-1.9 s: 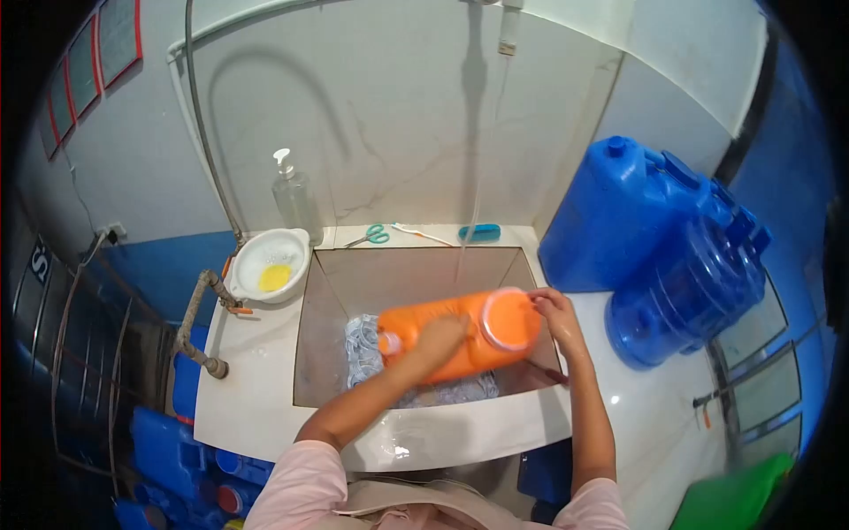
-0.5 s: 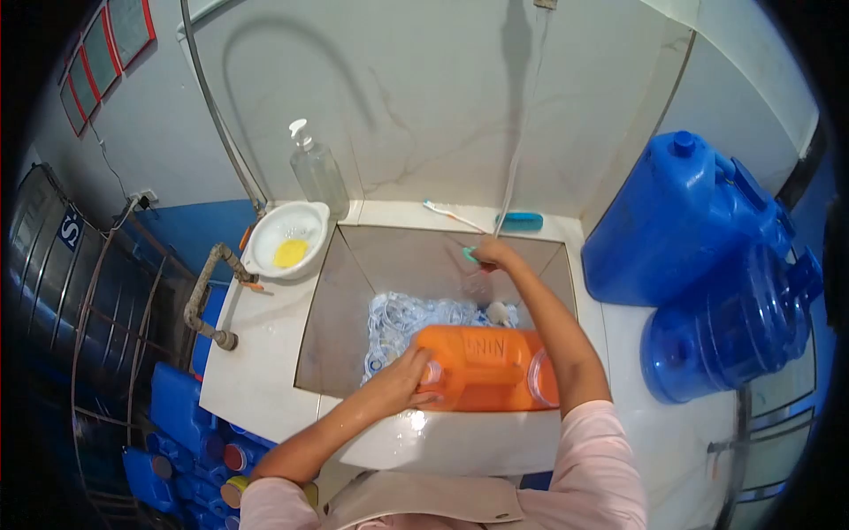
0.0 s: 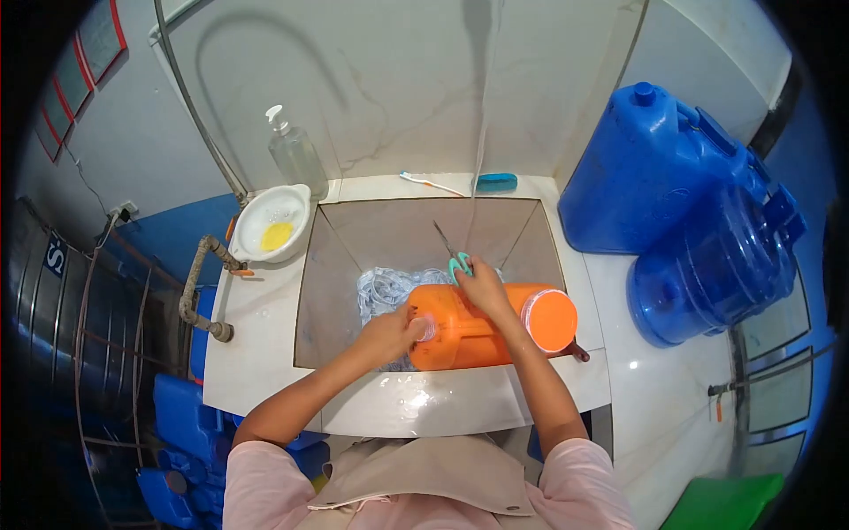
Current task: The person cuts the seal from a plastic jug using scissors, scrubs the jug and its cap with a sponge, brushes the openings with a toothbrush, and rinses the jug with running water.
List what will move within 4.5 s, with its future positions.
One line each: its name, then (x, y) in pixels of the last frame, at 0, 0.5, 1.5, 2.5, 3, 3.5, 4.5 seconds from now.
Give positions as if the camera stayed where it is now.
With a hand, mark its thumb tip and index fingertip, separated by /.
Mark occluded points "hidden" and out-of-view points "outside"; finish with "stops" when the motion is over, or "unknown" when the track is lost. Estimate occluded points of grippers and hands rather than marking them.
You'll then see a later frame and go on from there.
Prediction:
orange plastic jug: (480, 326) (474, 324) (474, 324) (474, 324) (474, 324) (474, 324) (375, 334)
teal-handled scissors: (454, 257) (449, 269) (392, 256) (397, 247) (361, 265) (408, 228) (426, 297)
small orange cap: (419, 327) (387, 302) (345, 272) (366, 280) (373, 277) (380, 274) (271, 297)
large orange lid: (550, 321) (550, 321) (550, 321) (550, 321) (550, 321) (550, 321) (390, 335)
large white plastic seal band: (527, 315) (527, 315) (527, 315) (527, 315) (527, 315) (527, 315) (422, 294)
left hand: (430, 330)/(413, 316) (402, 304)/(396, 299) (360, 273)/(355, 262) (377, 288)/(370, 277) (378, 286)/(373, 270) (376, 263)/(385, 264) (402, 302)/(407, 293)
right hand: (455, 271)/(465, 266) (450, 275)/(456, 271) (404, 268)/(400, 280) (389, 267)/(395, 258) (383, 277)/(376, 260) (421, 246)/(426, 230) (441, 310)/(452, 302)

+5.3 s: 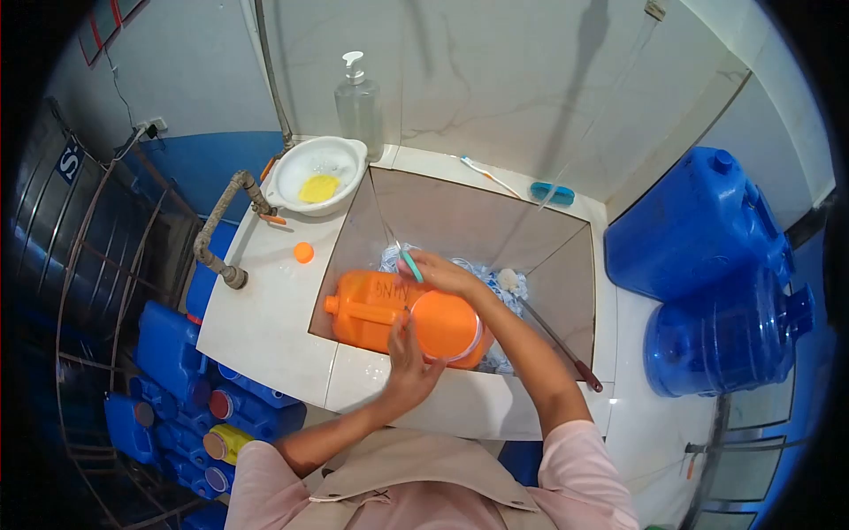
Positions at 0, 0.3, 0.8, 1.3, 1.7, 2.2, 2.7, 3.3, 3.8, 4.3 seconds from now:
teal-handled scissors: (409, 261) (491, 236) (456, 288) (489, 276) (441, 270) (443, 238) (426, 283) (397, 241) (411, 189) (467, 205)
large orange lid: (444, 326) (451, 325) (444, 327) (450, 326) (442, 324) (396, 283) (410, 260) (396, 270) (400, 230) (337, 168)
large white plastic seal band: (464, 352) (478, 332) (421, 301) (463, 356) (459, 353) (367, 251) (394, 227) (389, 229) (391, 221) (407, 248)
left hand: (443, 353)/(416, 316) (448, 320)/(426, 303) (425, 331)/(414, 313) (461, 321)/(444, 291) (432, 322)/(418, 324) (385, 272)/(376, 257) (404, 246)/(403, 233) (404, 252)/(406, 233) (401, 238)/(393, 228) (336, 200)/(320, 192)
right hand: (398, 266)/(399, 272) (489, 229)/(475, 231) (443, 287)/(450, 278) (478, 277)/(475, 266) (436, 282)/(446, 280) (428, 246)/(430, 244) (427, 284)/(421, 313) (420, 239)/(417, 225) (409, 203)/(412, 191) (466, 211)/(475, 210)

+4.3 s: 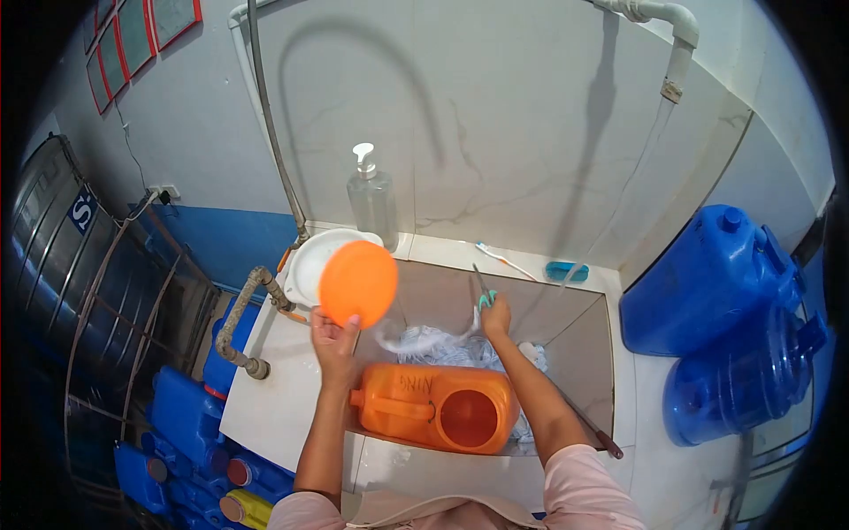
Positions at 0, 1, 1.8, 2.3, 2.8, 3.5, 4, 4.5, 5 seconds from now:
orange plastic jug: (432, 407) (432, 407) (432, 407) (432, 407) (437, 404) (476, 377) (467, 360) (453, 362) (442, 364)
teal-handled scissors: (484, 293) (464, 253) stops
large orange lid: (358, 284) (392, 340) (433, 334) (326, 347) (319, 349) stops
yellow and green sponge: (345, 284) (365, 278) (399, 341) (329, 273) (454, 330) (499, 297) (459, 350) (452, 404) (448, 400)
left hand: (360, 316)/(343, 307) (363, 327)/(377, 315) (388, 326)/(418, 319) (308, 340)/(307, 335) (403, 419)/(404, 404) (464, 369)/(454, 364) (449, 357)/(430, 351) (415, 340)/(397, 350) (399, 343)/(387, 356)
right hand: (484, 300)/(492, 298) (371, 286)/(368, 275) (402, 350)/(406, 336) (326, 273)/(332, 261) (450, 344)/(455, 335) (505, 296)/(507, 298) (464, 352)/(461, 337) (454, 409)/(450, 394) (450, 397)/(448, 390)

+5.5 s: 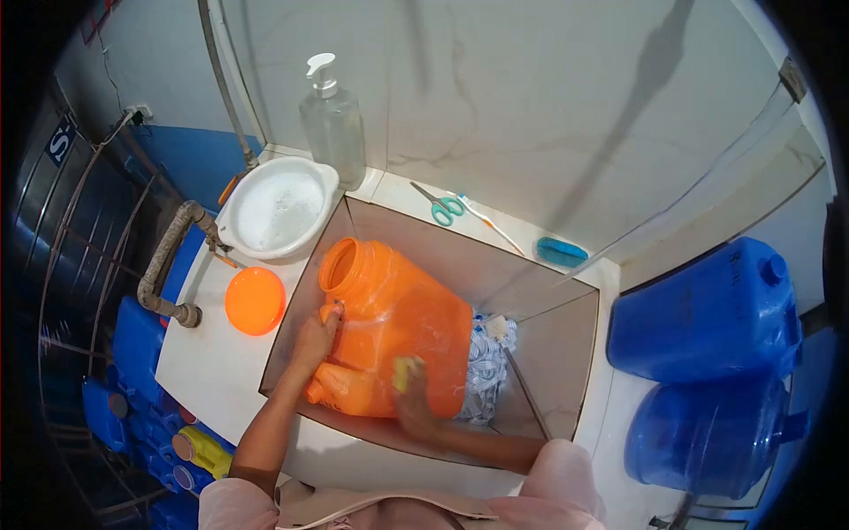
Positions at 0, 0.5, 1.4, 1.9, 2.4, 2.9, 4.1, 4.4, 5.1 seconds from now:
orange plastic jug: (394, 334) (394, 331) (408, 339) (406, 355) (409, 341) (408, 345) (443, 377) (430, 418) (412, 441)
yellow and green sponge: (406, 372) (429, 351) (455, 290) (444, 282) (461, 291) (470, 296) (518, 375) hidden hidden
left hand: (338, 308)/(326, 317) (344, 309)/(333, 316) (388, 321)/(376, 290) (395, 337)/(397, 305) (388, 332)/(389, 304) (378, 318)/(374, 295) (451, 393)/(443, 373) (435, 476)/(434, 465) outside
right hand: (395, 391)/(406, 366) (418, 361)/(432, 341) (447, 297)/(456, 282) (447, 293)/(453, 282) (490, 314)/(479, 311) (463, 296)/(461, 295) (535, 378)/(536, 370) (467, 444)/(465, 436) (345, 381)/(341, 363)

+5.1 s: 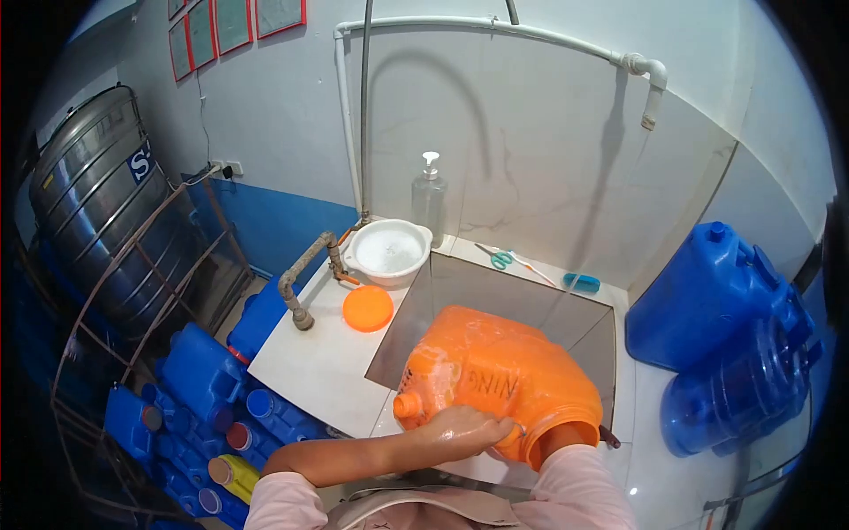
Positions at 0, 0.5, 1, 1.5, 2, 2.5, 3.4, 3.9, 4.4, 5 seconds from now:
orange plastic jug: (497, 382) (495, 372) (509, 367) (502, 370) (492, 357) (513, 332) (541, 333) (548, 331) (551, 340) (511, 334)
yellow and green sponge: hidden hidden hidden hidden (445, 268) (397, 242) stops
left hand: (488, 437)/(494, 429) (506, 397)/(507, 391) (502, 407)/(500, 403) (500, 394)/(499, 390) (489, 345)/(487, 338) (517, 322)/(506, 323) (561, 318)/(564, 301) (567, 306)/(571, 294) (571, 330)/(579, 320) (492, 327)/(490, 317)
right hand: (447, 348)/(443, 339) (547, 398)/(542, 390) (514, 384)/(507, 378) (534, 423)/(528, 426) (463, 263)/(456, 256) (567, 279)/(561, 283) (573, 268)/(564, 268) (573, 269)/(567, 270) (570, 271)/(564, 274) (577, 273)/(573, 279)

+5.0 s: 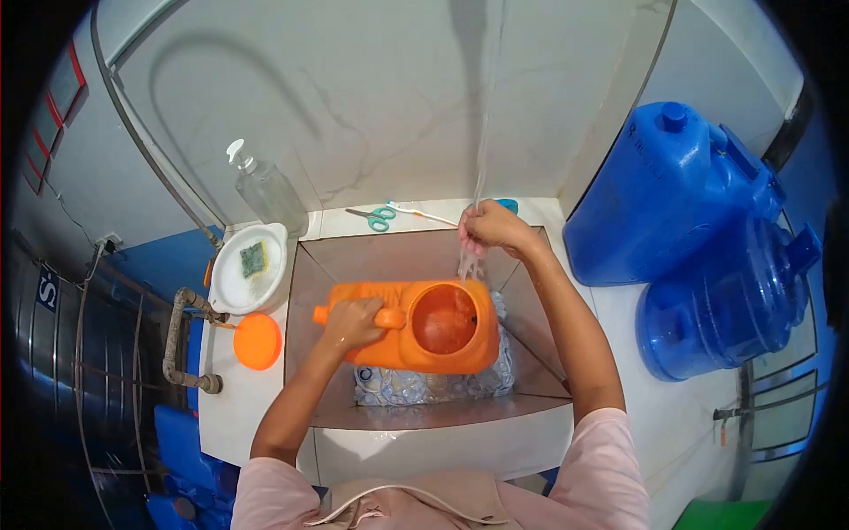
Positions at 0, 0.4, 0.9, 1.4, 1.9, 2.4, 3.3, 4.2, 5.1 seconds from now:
orange plastic jug: (411, 325) (361, 332) (345, 323) (355, 302) (335, 303) (375, 301) (444, 317) (452, 314) (425, 327)
left hand: (384, 325)/(378, 314) (297, 315)/(285, 320) (268, 300)/(254, 320) (283, 276)/(261, 310) (236, 260)/(231, 282) (315, 262)/(300, 259) (460, 281)/(440, 262) (470, 273)/(447, 264) (425, 292)/(421, 307)
right hand: (468, 226)/(465, 237) (460, 277)/(459, 275) (453, 307)/(451, 297) (431, 297)/(429, 301) (461, 253)/(456, 259) (469, 239)/(463, 245) (460, 207)/(456, 211) (461, 218)/(455, 226) (450, 241)/(448, 242)

